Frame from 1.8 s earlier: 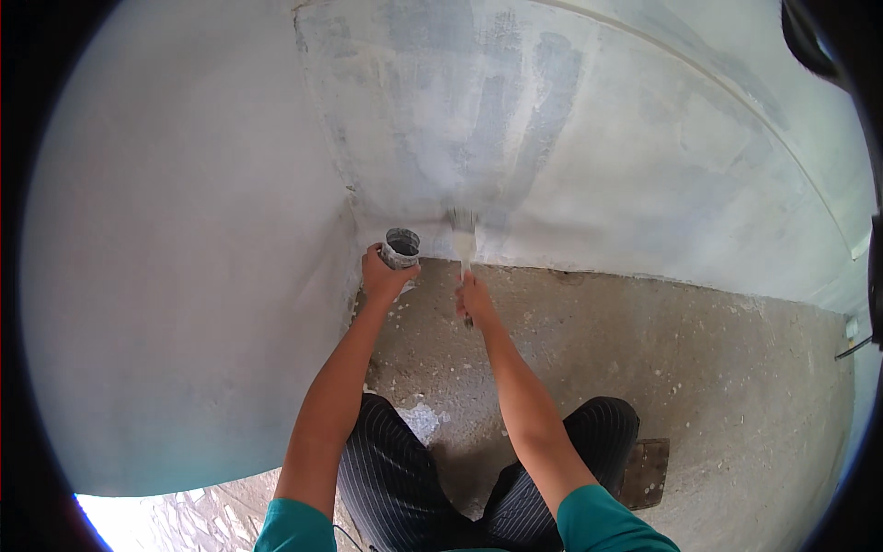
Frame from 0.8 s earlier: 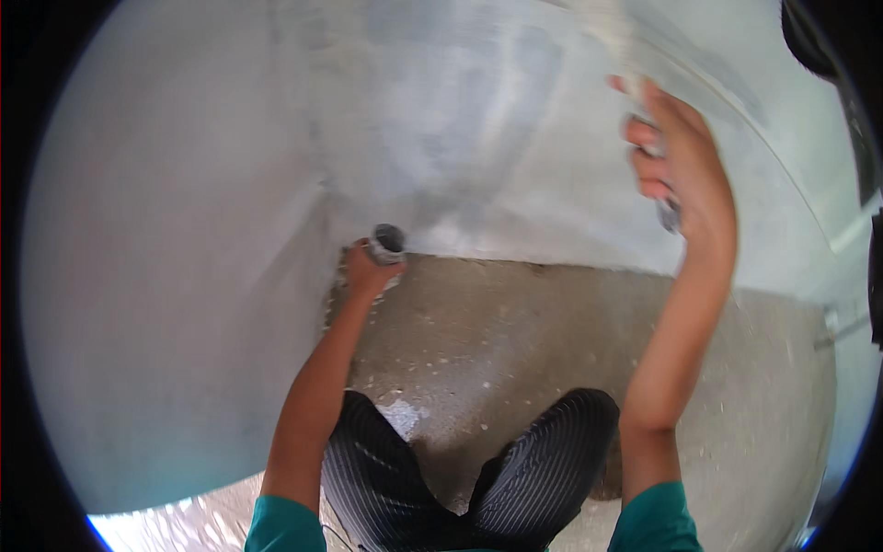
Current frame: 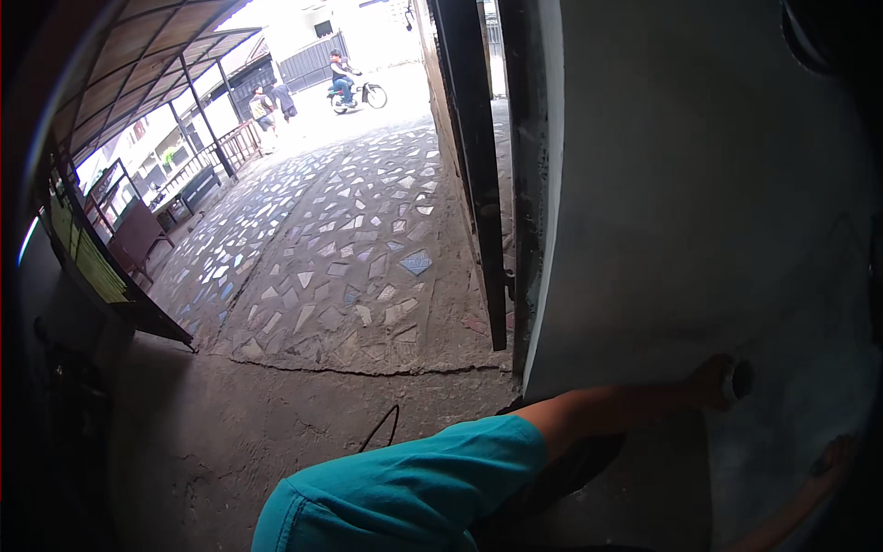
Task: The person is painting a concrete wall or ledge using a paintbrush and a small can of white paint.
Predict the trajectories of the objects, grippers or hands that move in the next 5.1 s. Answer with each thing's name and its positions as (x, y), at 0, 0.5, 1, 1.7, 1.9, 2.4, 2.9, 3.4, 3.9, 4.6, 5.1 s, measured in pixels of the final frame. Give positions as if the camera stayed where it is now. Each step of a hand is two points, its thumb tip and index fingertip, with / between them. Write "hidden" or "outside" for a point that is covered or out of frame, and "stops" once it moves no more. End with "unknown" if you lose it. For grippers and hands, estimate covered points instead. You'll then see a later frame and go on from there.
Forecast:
white paintbrush: (804, 481) (764, 480) (731, 477) (724, 434) (763, 404) (824, 364) (699, 436) (738, 412) (793, 361) (718, 386) (830, 299)
small paint-stained container: (735, 381) (730, 387) (725, 400) (716, 378) (709, 377) (709, 374) (707, 369) (708, 370) (718, 358) (715, 354) (718, 364)
left hand: (720, 404)/(729, 356) (720, 415)/(725, 366) (724, 420)/(719, 382) (718, 398)/(710, 360) (712, 396)/(704, 360) (713, 395)/(703, 359) (713, 394)/(704, 357) (710, 393)/(703, 355) (722, 380)/(717, 345) (718, 377)/(716, 345) (719, 388)/(718, 353)

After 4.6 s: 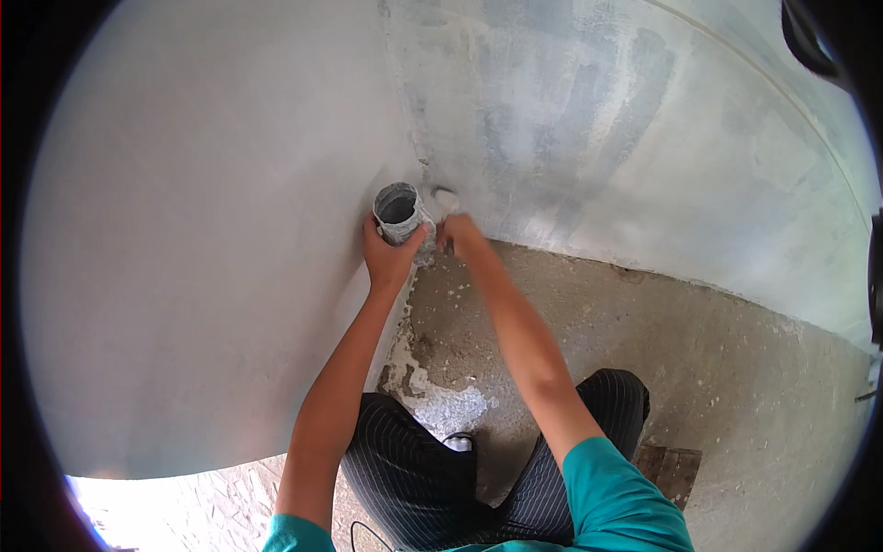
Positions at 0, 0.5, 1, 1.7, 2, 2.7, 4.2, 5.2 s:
white paintbrush: (448, 213) (430, 35) (442, 174) outside outside (584, 256) (763, 91) (578, 279)
small paint-stained container: (400, 215) (414, 218) (402, 216) (417, 215) (410, 217) (464, 215) (500, 221) (504, 220)
left hand: (428, 226)/(392, 208) (440, 230)/(403, 209) (427, 227)/(388, 206) (441, 227)/(399, 207) (434, 230)/(392, 211) (487, 227)/(446, 208) (519, 235)/(477, 210) (525, 235)/(482, 210)
right hand: (445, 220)/(439, 225) (442, 59)/(428, 75) (444, 197)/(446, 190) (465, 6)/(450, 13) (426, 0)/(413, 17) (586, 256)/(592, 274) (749, 111)/(762, 97) (579, 287)/(585, 276)

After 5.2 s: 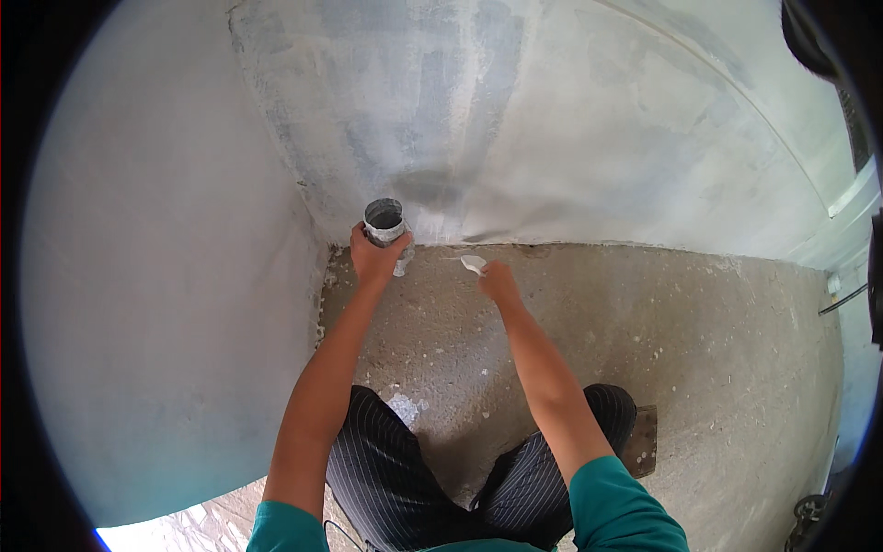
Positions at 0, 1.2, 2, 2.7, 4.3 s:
white paintbrush: (479, 268) (571, 74) (513, 250) (574, 110) (521, 191)
left hand: (409, 236)/(365, 221) (405, 243)/(366, 226) (409, 243)/(367, 224) (418, 251)/(379, 228) (416, 253)/(376, 226)
right hand: (481, 275)/(486, 263) (560, 114)/(574, 83) (524, 270)/(516, 255) (575, 138)/(587, 123) (539, 211)/(545, 200)

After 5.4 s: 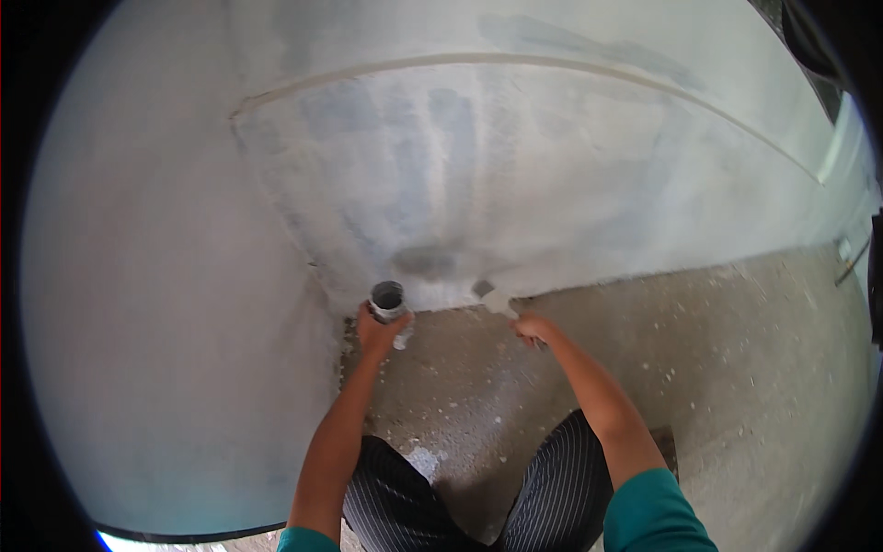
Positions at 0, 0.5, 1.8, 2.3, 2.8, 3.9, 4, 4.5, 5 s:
white paintbrush: (506, 309) (516, 201) (604, 149) (564, 229) (597, 202) (510, 253) (514, 224) (558, 234) (587, 189)
small paint-stained container: (389, 305) (397, 310) (409, 305) (400, 304) (402, 308) (423, 302) (422, 302) (420, 308) (420, 311)
left hand: (410, 317)/(374, 299) (415, 319)/(380, 301) (428, 317)/(393, 297) (420, 315)/(386, 296) (421, 320)/(387, 300) (435, 319)/(408, 285) (434, 321)/(407, 287) (434, 326)/(402, 296) (435, 327)/(404, 297)
right hand: (508, 322)/(512, 329) (529, 215)/(516, 227) (618, 163)/(613, 162) (578, 239)/(570, 246) (606, 209)/(606, 224) (519, 263)/(516, 270) (528, 243)/(526, 238) (559, 255)/(558, 246) (596, 196)/(592, 198)

